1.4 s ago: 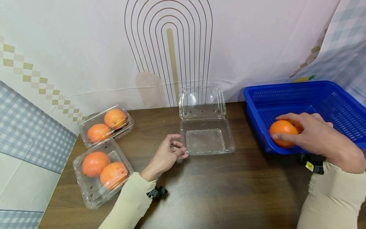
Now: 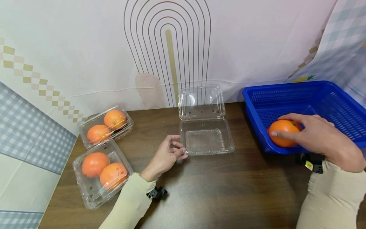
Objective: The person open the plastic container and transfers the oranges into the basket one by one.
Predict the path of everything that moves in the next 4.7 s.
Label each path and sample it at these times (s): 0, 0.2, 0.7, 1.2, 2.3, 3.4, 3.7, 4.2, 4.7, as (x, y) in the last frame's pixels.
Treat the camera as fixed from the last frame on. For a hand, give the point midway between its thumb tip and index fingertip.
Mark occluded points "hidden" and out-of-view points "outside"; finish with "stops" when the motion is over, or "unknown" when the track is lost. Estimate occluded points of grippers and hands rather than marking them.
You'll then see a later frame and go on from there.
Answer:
dark orange fruit: (284, 133) (284, 133) (284, 132) (282, 122) (290, 108) stops
empty clear clamshell container: (204, 124) (204, 124) (204, 124) (204, 124) (204, 124) (204, 124) (204, 124) (201, 122) (196, 118)
left hand: (185, 143) (185, 143) (185, 143) (185, 143) (185, 143) (184, 143) (184, 142) (183, 141) (177, 136)
right hand: (278, 126) (281, 124) (284, 122) (280, 131) (276, 131) (242, 122) (231, 130) (226, 132) (221, 125)

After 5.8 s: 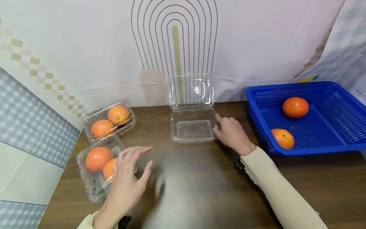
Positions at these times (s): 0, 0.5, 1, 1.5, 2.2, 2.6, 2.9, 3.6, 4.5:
empty clear clamshell container: (193, 114) (189, 112) (184, 111) (179, 110) (172, 109) (169, 108) (166, 108) (163, 108) (159, 108)
clear clamshell container with oranges: (106, 167) (107, 167) (106, 167) (107, 167) (113, 171) (125, 175) (132, 177) (153, 187) (177, 187)
light orange fruit: (114, 170) (114, 170) (114, 170) (114, 170) (124, 172) (136, 175) (143, 176) (165, 181) (189, 180)
left hand: (153, 156) (123, 161) (106, 163) (104, 160) (112, 162) (121, 167) (128, 170) (147, 184) (172, 189)
right hand: (217, 120) (212, 118) (208, 114) (202, 112) (195, 111) (191, 110) (189, 110) (185, 110) (181, 109)

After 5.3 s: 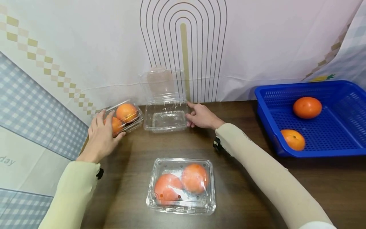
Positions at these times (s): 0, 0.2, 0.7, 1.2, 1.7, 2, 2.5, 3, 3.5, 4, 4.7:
empty clear clamshell container: (165, 106) (165, 106) (162, 106) (157, 105) (150, 106) (145, 106) (137, 106) stops
closed clear clamshell container with oranges: (117, 120) (118, 120) (112, 126) (107, 140) (112, 154) (121, 157) (129, 148) (131, 144) stops
left hand: (121, 123) (121, 122) (112, 131) (105, 146) (108, 163) (116, 165) (124, 155) (125, 153) (149, 171) (162, 195) (173, 187)
right hand: (187, 108) (188, 108) (184, 108) (179, 108) (172, 108) (167, 108) (160, 112) (166, 114) (180, 145) (196, 186) (206, 194)

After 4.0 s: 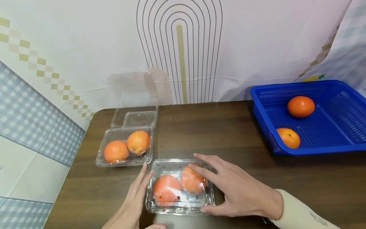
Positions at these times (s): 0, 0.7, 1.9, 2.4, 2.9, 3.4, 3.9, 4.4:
clear clamshell container with oranges: (181, 186) (186, 184) (199, 144) (198, 132) (199, 124) stops
light orange fruit: (194, 179) (197, 176) (210, 142) (208, 130) (209, 122) (209, 121) (211, 119) (211, 119)
left hand: (161, 196) (171, 188) (186, 146) (184, 133) (184, 124) stops
right hand: (195, 186) (204, 194) (217, 148) (215, 132) (215, 122) (215, 122) (216, 121) (216, 119)

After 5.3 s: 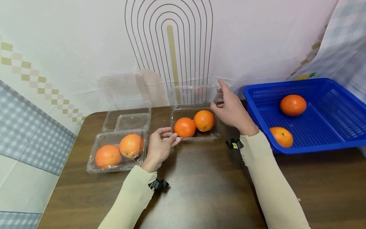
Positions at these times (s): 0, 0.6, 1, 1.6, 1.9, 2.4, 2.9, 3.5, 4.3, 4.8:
right hand: (216, 91) (213, 97) (211, 101) (208, 110) (207, 113) (204, 116) (203, 119) (202, 121) stops

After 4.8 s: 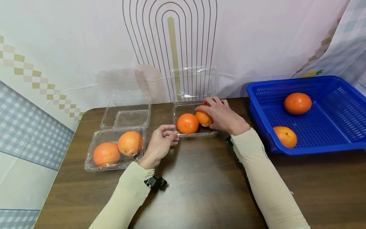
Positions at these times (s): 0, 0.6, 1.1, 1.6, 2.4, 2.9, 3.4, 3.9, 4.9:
light orange fruit: (206, 116) (206, 115) (207, 114) (208, 114) (209, 112) (209, 112) (210, 112) (211, 112) (215, 113)
right hand: (203, 120) (203, 118) (205, 118) (206, 117) (206, 116) (207, 115) (207, 115) (208, 115) (211, 116)

